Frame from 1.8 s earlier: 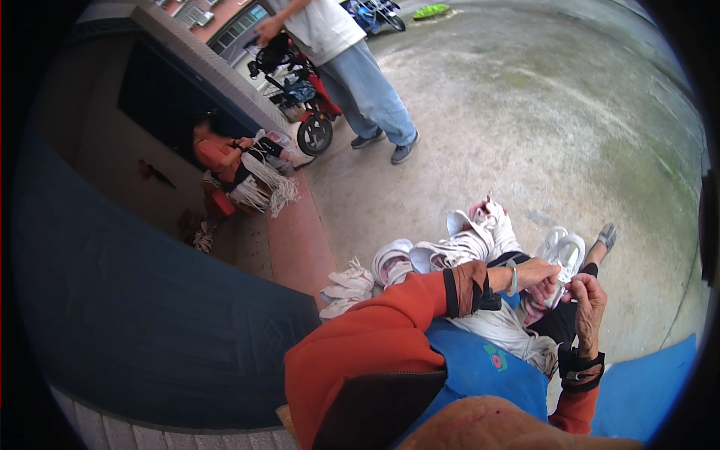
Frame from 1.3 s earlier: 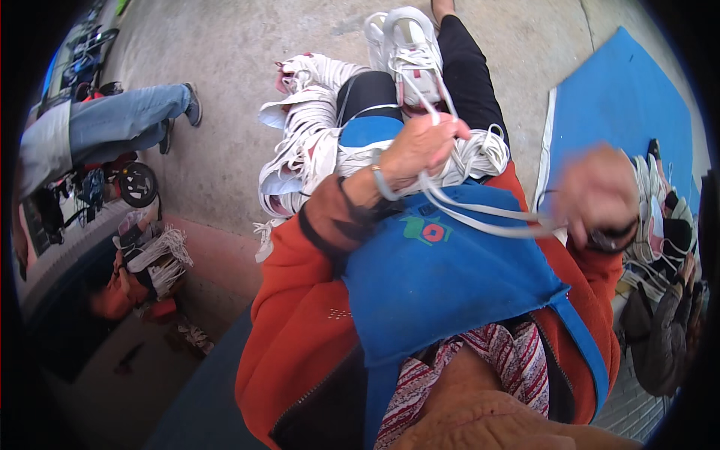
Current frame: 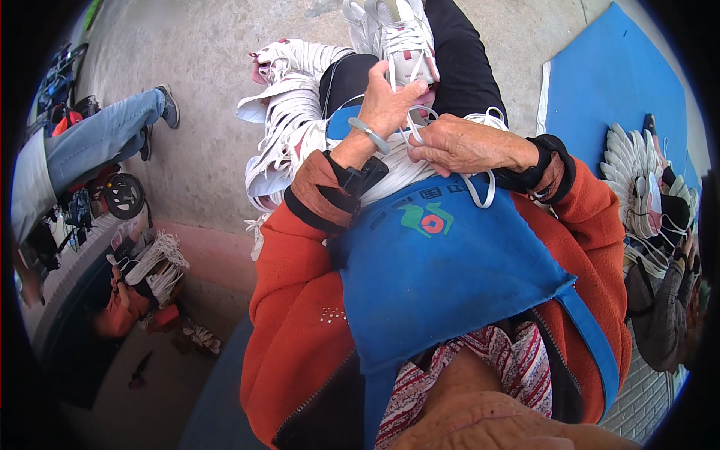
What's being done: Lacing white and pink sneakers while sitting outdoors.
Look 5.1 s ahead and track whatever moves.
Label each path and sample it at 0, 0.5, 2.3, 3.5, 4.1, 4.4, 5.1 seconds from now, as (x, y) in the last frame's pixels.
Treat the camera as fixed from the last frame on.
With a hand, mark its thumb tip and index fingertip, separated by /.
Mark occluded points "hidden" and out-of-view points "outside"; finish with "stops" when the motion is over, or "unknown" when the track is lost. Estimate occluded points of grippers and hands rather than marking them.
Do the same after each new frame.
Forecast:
white shoelace: (416, 126) (433, 75) (355, 96) (400, 46) (407, 52) (404, 52) (401, 53)
left hand: (421, 77)/(416, 77) (432, 74)/(442, 93) (123, 180)/(132, 159) (389, 63)/(385, 61) (392, 71)/(395, 58) (393, 63)/(390, 58) (398, 57)/(388, 55)
right hand: (412, 154)/(433, 160) (440, 80)/(424, 68) unknown

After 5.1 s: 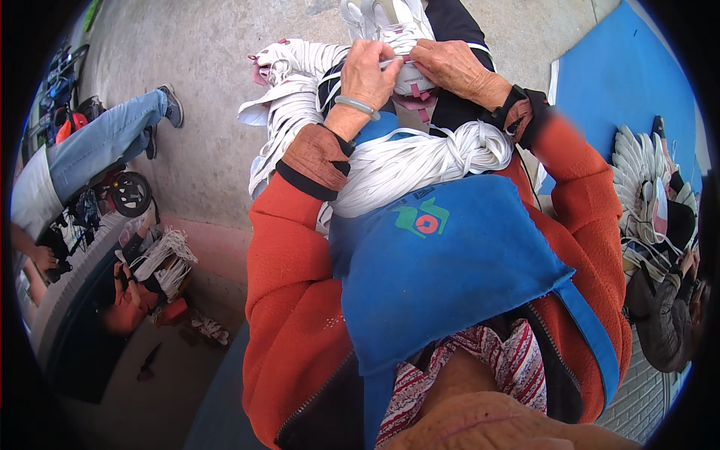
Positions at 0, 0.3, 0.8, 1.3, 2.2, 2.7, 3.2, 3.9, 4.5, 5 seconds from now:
white shoelace: (403, 54) (413, 58) (442, 79) (485, 96) (418, 53) (413, 52) (410, 52) (411, 55) (435, 65) (411, 56)
left hand: (400, 58)/(390, 56) (429, 66)/(435, 82) (565, 190)/(557, 198) (502, 185)/(489, 184) (405, 60)/(403, 56) (404, 65)/(400, 56) (402, 61)/(401, 51) (392, 74)/(392, 68) (396, 84)/(394, 87) (406, 81)/(407, 95)
right hand: (420, 63)/(420, 55) (457, 76)/(461, 70) (456, 82)/(457, 87) (550, 149)/(557, 147) (436, 57)/(434, 47) (428, 59)/(431, 50) (425, 60)/(426, 51) (440, 83)/(440, 73) (446, 47)/(448, 48) (425, 56)/(423, 48)

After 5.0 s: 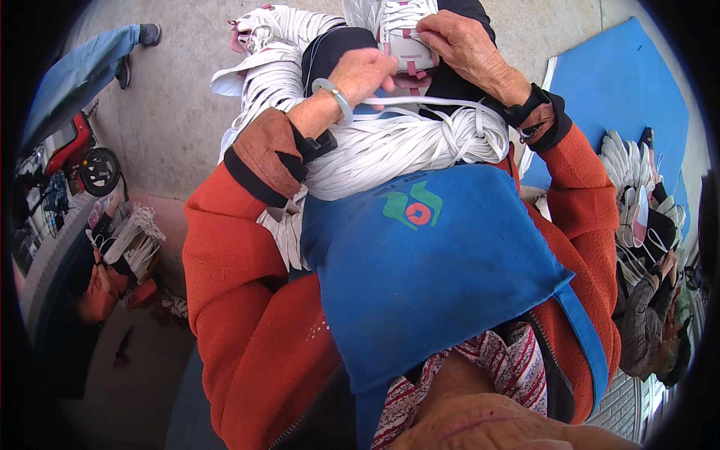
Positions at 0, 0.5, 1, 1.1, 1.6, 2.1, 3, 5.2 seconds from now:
white and pink sneaker upper: (408, 29) (410, 24) (412, 21) (411, 22) (410, 26) (408, 22) (397, 10) (397, 10)
white shoelace: (409, 34) (409, 32) (408, 30) (409, 33) (402, 33) (391, 36) (391, 50) (419, 72)
left hand: (400, 59)/(399, 74) (402, 34)/(390, 48) (408, 38)/(391, 48) (408, 39)/(392, 49) (399, 47)/(389, 54) (388, 56)/(382, 61) (332, 3)/(340, 32) outside
right hand: (425, 35)/(423, 27) (425, 31)/(429, 29) (423, 35)/(426, 31) (423, 32)/(427, 28) (425, 44)/(414, 34) (411, 38)/(408, 29) (387, 100)/(376, 94) unknown

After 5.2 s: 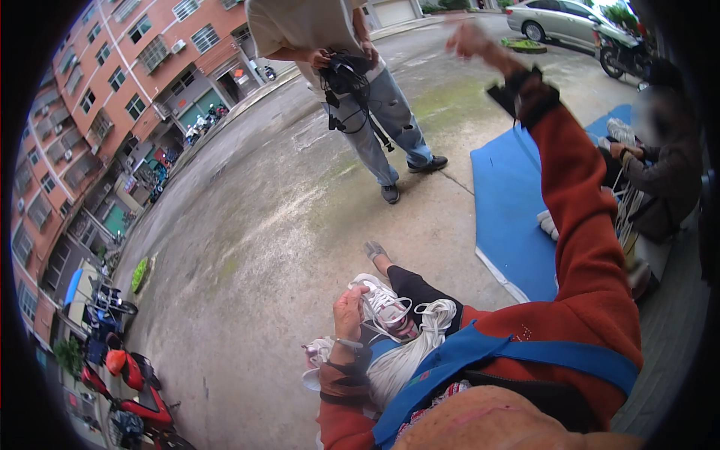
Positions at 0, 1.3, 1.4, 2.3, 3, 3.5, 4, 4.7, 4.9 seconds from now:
white shoelace: (388, 308) (380, 309) (380, 306) (381, 310) (381, 305) (393, 318) (401, 318) (394, 325) (390, 314)
left hand: (359, 287)/(369, 289) (328, 309)/(332, 301) (328, 309)/(333, 301) (336, 303)/(345, 302) (291, 363)/(290, 355) (317, 306)/(306, 274) (260, 309)/(238, 278) (335, 305)/(332, 298) (360, 321)/(363, 319)
right hand: (454, 46)/(439, 47) (450, 139)/(446, 144) (455, 135)/(450, 140) (440, 153)/(436, 161) (431, 243)/(421, 247) (416, 307)/(418, 304) (419, 307)/(423, 306) (415, 305)/(418, 305) (417, 302)/(416, 304)

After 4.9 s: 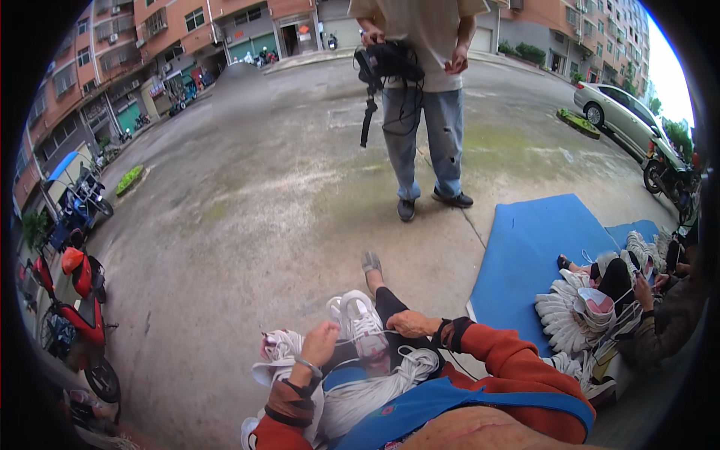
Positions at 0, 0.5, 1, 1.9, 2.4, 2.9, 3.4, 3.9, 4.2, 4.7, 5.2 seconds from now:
left hand: (336, 329)/(338, 327) (343, 343)/(345, 339) (350, 343)/(343, 332) (355, 344)/(353, 344) (356, 346)/(352, 338) (356, 346)/(354, 342) (359, 341)/(356, 337) (369, 339)/(366, 334) (370, 336)/(366, 336) (355, 340)/(354, 346) (352, 338)/(349, 343)
right hand: (395, 328)/(393, 328) (393, 332)/(386, 324) (388, 326)/(388, 324) (381, 324)/(379, 319) (384, 330)/(380, 325) (384, 332)/(381, 327) (383, 331)/(382, 326) (381, 332)/(382, 327) (380, 333)/(383, 332) (378, 325)/(383, 326) (401, 318)/(405, 316)

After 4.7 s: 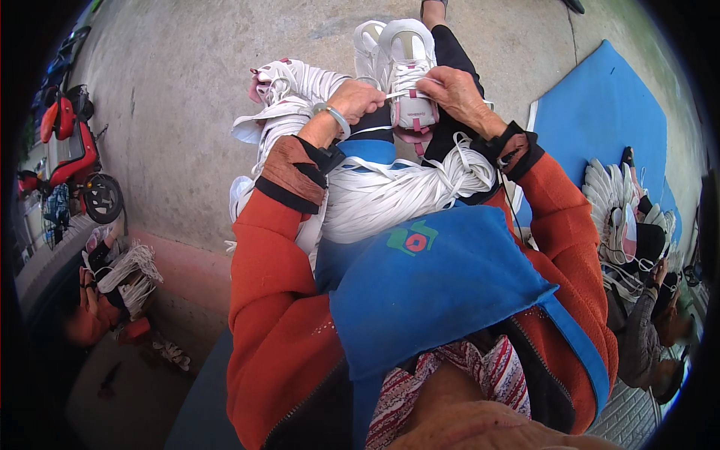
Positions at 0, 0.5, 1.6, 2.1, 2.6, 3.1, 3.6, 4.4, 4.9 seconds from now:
white shoelace: (407, 90) (415, 93) (406, 90) (409, 89) (409, 88) (407, 77) (406, 75) (401, 78) (399, 80)
left hand: (383, 95)/(379, 104) (379, 92)/(372, 97) (383, 95)/(384, 94) (389, 88)/(387, 89) (390, 95)/(384, 95) (390, 94)/(385, 85) (390, 91)/(388, 81) (396, 92)/(386, 86) (393, 92)/(391, 89)
right hand: (424, 84)/(429, 86) (460, 88)/(464, 86) (445, 94)/(445, 90) (445, 88)/(448, 89) (439, 104)/(446, 95) (445, 90)/(447, 83) (437, 87)/(432, 77) (412, 101)/(416, 103) (404, 96)/(405, 83)

